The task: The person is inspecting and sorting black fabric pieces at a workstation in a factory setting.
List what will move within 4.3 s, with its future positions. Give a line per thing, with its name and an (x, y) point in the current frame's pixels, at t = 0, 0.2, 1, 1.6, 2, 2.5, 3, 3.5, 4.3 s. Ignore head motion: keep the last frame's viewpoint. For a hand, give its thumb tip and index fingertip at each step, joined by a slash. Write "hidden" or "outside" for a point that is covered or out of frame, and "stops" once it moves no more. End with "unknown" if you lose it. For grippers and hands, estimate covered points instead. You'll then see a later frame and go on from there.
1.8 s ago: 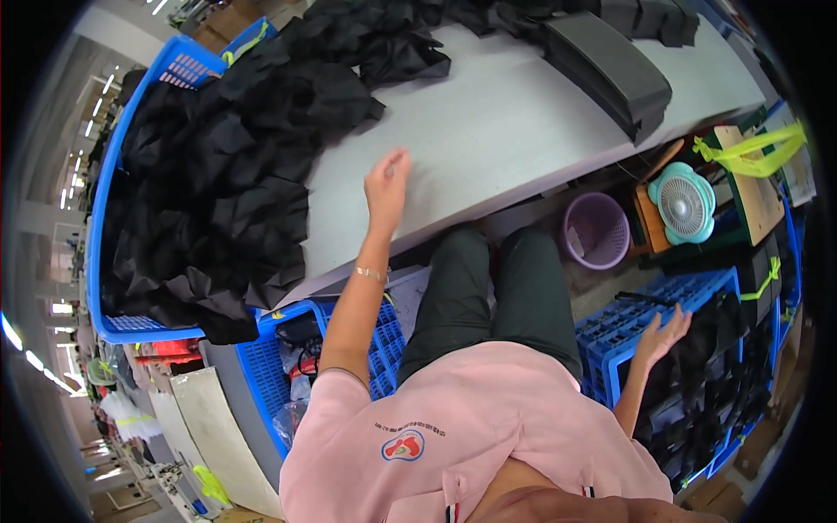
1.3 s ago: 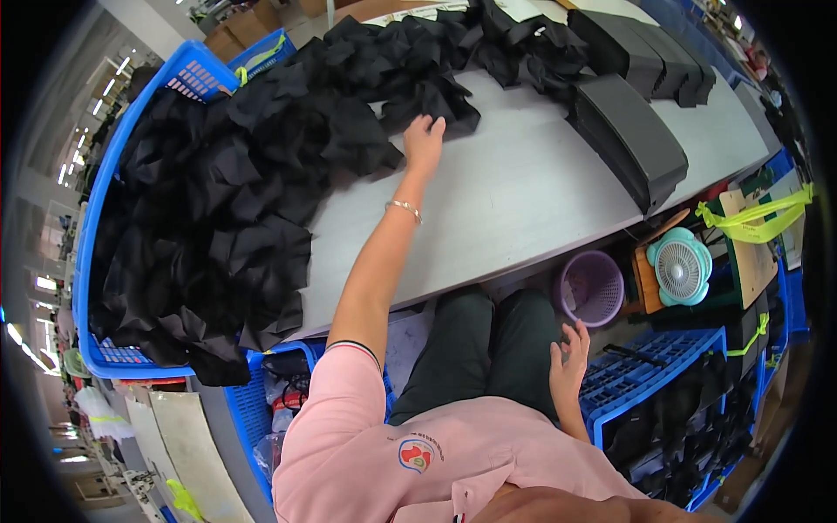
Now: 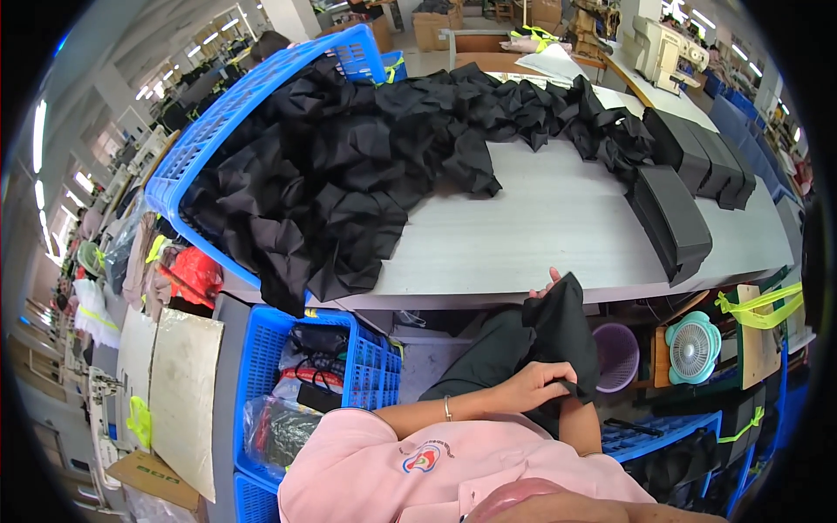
black fabric pouch with loop: (562, 333) (561, 346) (512, 381) (493, 384) (505, 403) (480, 352) (462, 363) (477, 334) (488, 363)
left hand: (570, 393)/(571, 391) (569, 397)/(564, 394) (537, 336)/(536, 334) (499, 331)/(505, 342) (511, 368)/(524, 370) (499, 335)/(508, 329) (472, 315)/(472, 298) (503, 295)/(500, 276) (491, 335)/(488, 304)
right hand: (549, 285)/(548, 275) (556, 292)/(551, 296) (548, 340)/(550, 326) (521, 356)/(522, 361) (495, 348)/(495, 353) (513, 336)/(504, 336) (512, 352)/(516, 328) (528, 322)/(523, 314) (551, 337)/(543, 338)

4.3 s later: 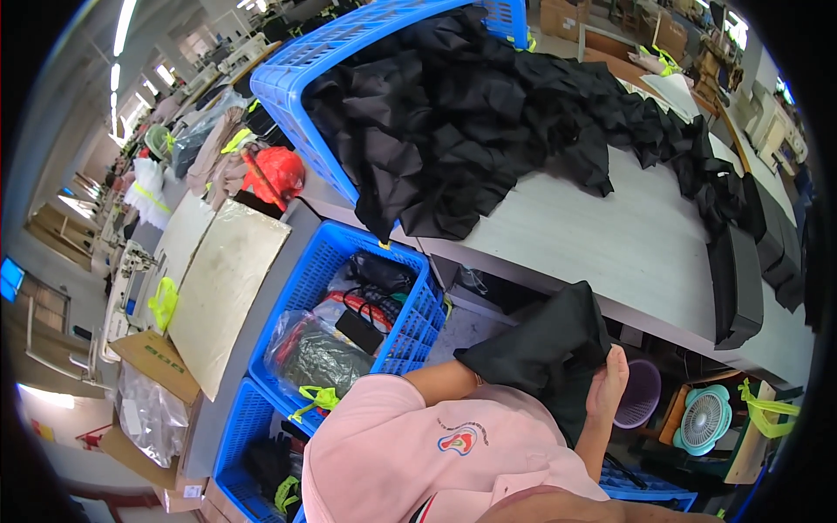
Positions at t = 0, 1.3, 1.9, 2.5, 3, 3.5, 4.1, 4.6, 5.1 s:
black fabric pouch with loop: (547, 350) (585, 367) (575, 328) (566, 335) (582, 307) (604, 245) (616, 258) (622, 258) (628, 245)
left hand: (558, 325)/(564, 294) (572, 369)/(578, 377) (553, 303)/(574, 318) (545, 307)/(569, 323) (527, 281)/(557, 299) (547, 262)/(550, 259) (578, 235)/(600, 243) (599, 270)/(602, 253) (598, 269)/(592, 254)
right hand: (610, 348)/(602, 346) (662, 348)/(670, 325) (619, 323)/(638, 307) (608, 338)/(619, 318) (616, 357)/(617, 344) (641, 296)/(639, 292) (626, 282)/(618, 277) (632, 285)/(623, 278) (627, 287)/(630, 284)

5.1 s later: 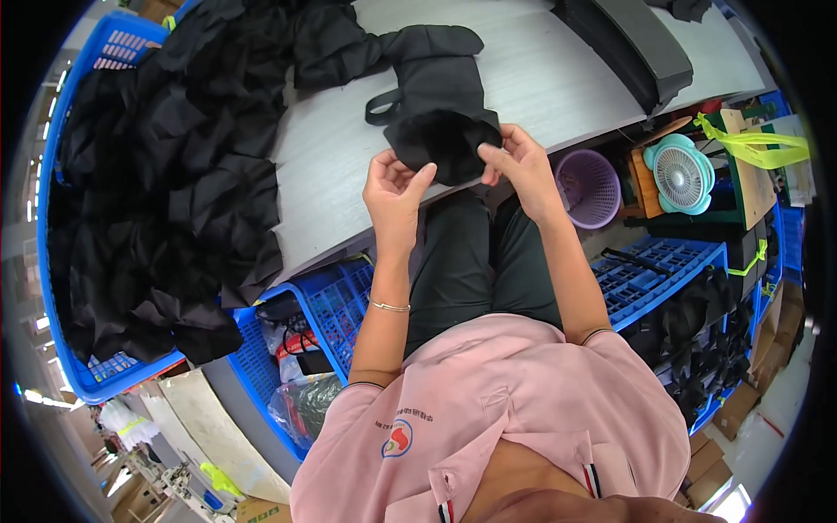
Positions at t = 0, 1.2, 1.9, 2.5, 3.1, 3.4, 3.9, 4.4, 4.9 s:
black fabric pouch with loop: (439, 102) (434, 106) (434, 106) (434, 106) (434, 106) (428, 95) (496, 132) (536, 169) (532, 178)
dark gray stiff insert sheet: (643, 39) (633, 26) (607, 54) (552, 240) (510, 222) (484, 195) hidden hidden hidden
left hand: (426, 164)/(404, 152) (448, 171)/(430, 146) (504, 214)/(520, 205) (539, 241)/(576, 242) (520, 239)/(509, 213) (414, 172)/(416, 150) (517, 252)/(540, 225) (514, 253)/(526, 210) (507, 261)/(536, 218)
right hand: (480, 150)/(483, 138) (645, 61)/(645, 53) (615, 116)/(615, 89) (564, 298)/(562, 279) (543, 279)/(548, 244) (521, 241)/(521, 203) (510, 184)/(504, 168) (562, 184)/(536, 164) (559, 202)/(532, 182)

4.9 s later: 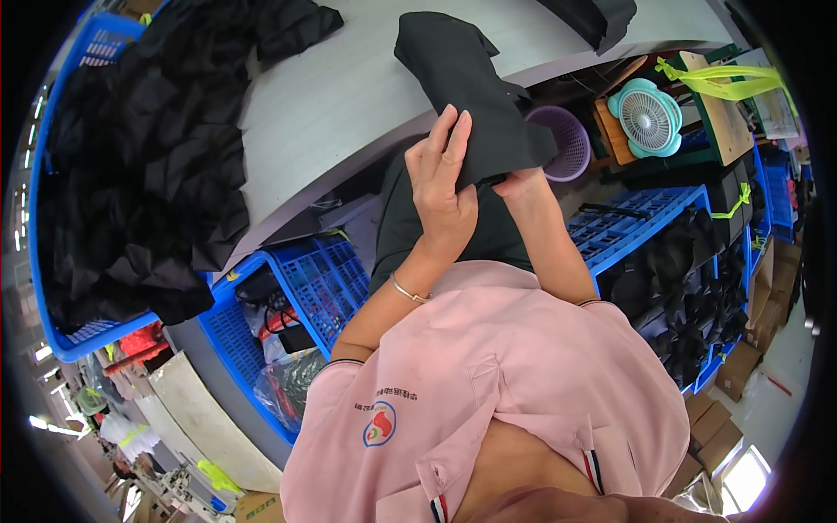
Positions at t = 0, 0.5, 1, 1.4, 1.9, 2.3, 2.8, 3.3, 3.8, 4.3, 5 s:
black fabric pouch with loop: (471, 99) (456, 76) (432, 76) (414, 71) (435, 90) (449, 93) (402, 156) (402, 197) (404, 201) (444, 204) (469, 174)
left hand: (455, 177)/(470, 120) (421, 163)/(406, 120) (413, 158)/(415, 139) (441, 159)/(446, 149) (446, 170)/(443, 160) (403, 188)/(399, 178) (379, 171)/(379, 158) (354, 205)/(365, 191) (372, 207)/(363, 183) (430, 208)/(411, 172) (435, 189)/(435, 165)
right hand: (501, 117)/(473, 105) (454, 119)/(457, 92) (424, 149)/(425, 131) (411, 152)/(408, 141) (418, 147)/(426, 139) (427, 159)/(435, 149) (457, 156)/(467, 152) (431, 201)/(431, 209) (432, 194)/(429, 194) (465, 181)/(468, 176) (564, 153)/(564, 134)

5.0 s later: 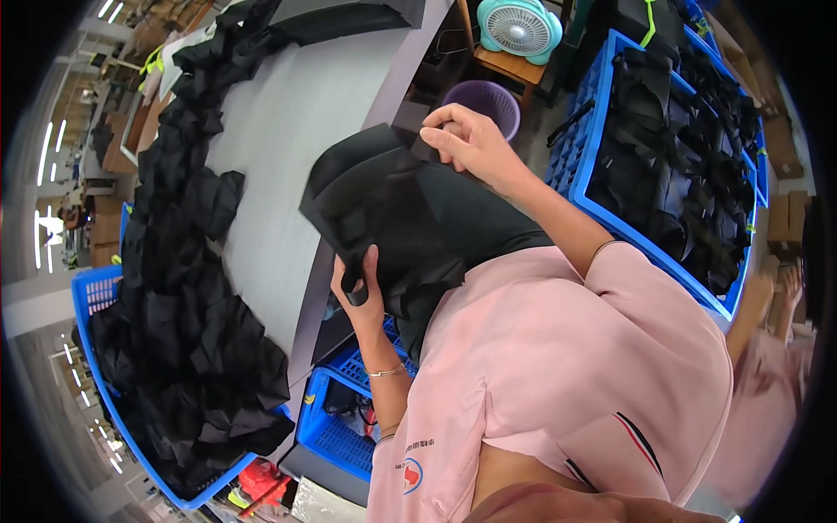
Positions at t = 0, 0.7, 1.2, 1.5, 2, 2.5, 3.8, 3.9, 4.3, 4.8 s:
black fabric pouch with loop: (383, 220) (393, 219) (417, 220) (416, 218) (410, 221) (380, 236) (717, 160) hidden hidden hidden
left hand: (370, 249)/(358, 234) (389, 234)/(374, 221) (402, 228)/(392, 210) (409, 228)/(394, 211) (398, 232)/(387, 215) (368, 244)/(385, 232) (407, 253)/(404, 245) (391, 251)/(386, 241) (276, 220)/(259, 213) (245, 200)/(240, 200)
right hand: (426, 144)/(421, 126) (450, 145)/(440, 137) (430, 184)/(420, 174) (429, 182)/(438, 176) (441, 209)/(438, 208) (464, 238)/(464, 241) (720, 178)/(720, 175) (679, 163)/(697, 163) (503, 161)/(496, 134) (414, 210)/(399, 200)

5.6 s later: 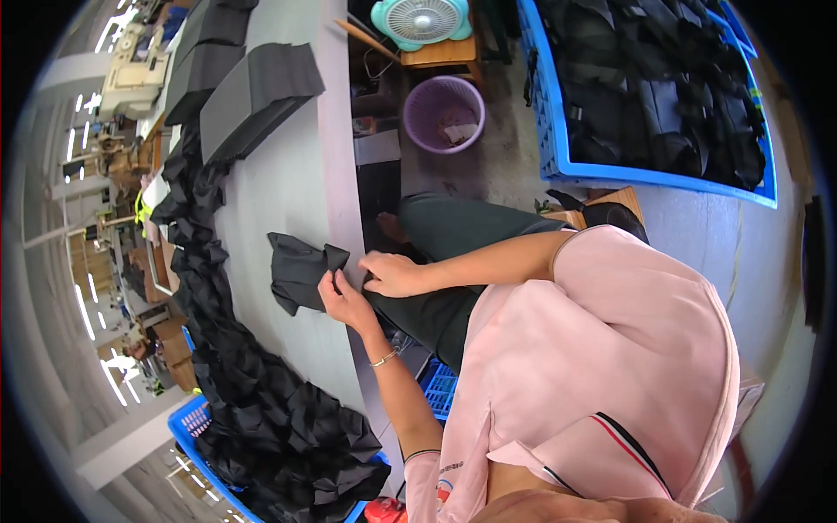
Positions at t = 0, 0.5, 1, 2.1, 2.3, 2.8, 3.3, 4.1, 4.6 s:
black fabric pouch with loop: (306, 272) (330, 280) (355, 295) (347, 281) (352, 277) (366, 300) (345, 264) (344, 334) (378, 349)
left hand: (337, 274)/(332, 270) (340, 319)/(337, 304) (376, 320)/(331, 333) (414, 297)/(409, 292) (402, 306)/(399, 301) (384, 320)/(361, 314) (388, 306)/(345, 312) (302, 331)/(310, 326) (360, 335)/(367, 322)
right hand: (366, 285)/(362, 269) (351, 277)/(338, 263) (361, 287)/(362, 284) (388, 281)/(380, 279) (382, 274)/(372, 269) (358, 298)/(343, 295) (343, 271)/(324, 267) (392, 292)/(385, 276) (346, 317)/(363, 318)

